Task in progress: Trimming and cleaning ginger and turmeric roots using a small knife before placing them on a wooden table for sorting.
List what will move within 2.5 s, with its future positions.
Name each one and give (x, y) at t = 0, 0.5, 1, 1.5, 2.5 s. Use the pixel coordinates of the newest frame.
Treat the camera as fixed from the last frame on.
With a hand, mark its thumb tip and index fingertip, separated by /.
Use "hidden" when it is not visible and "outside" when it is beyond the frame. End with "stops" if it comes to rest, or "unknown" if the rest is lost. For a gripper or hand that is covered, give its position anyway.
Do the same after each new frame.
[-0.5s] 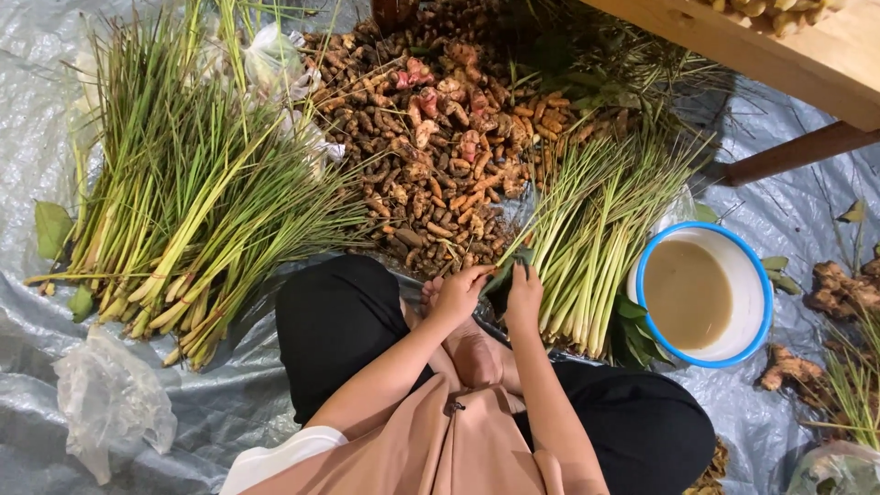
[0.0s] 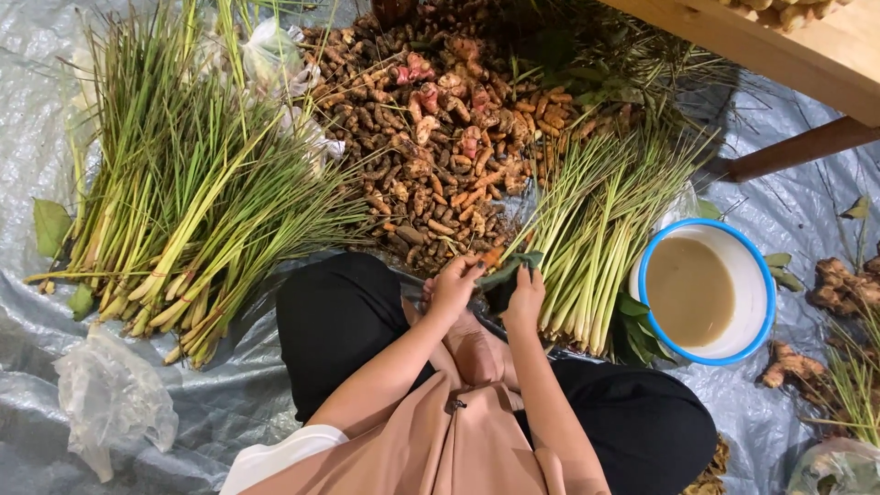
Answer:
small orange turmeric root: (491, 257) (494, 252) (490, 251) (498, 240) outside
dark green leaves: (505, 278) (501, 267) (511, 270) (505, 281) (642, 8)
left hand: (482, 265)/(482, 258) (486, 268)/(482, 264) (480, 258)/(479, 251) (482, 240)/(490, 231) (492, 214)/(500, 206)
right hand: (525, 264)/(530, 261) (496, 266)/(503, 261) (523, 256)/(522, 257) (509, 249)/(509, 254) outside

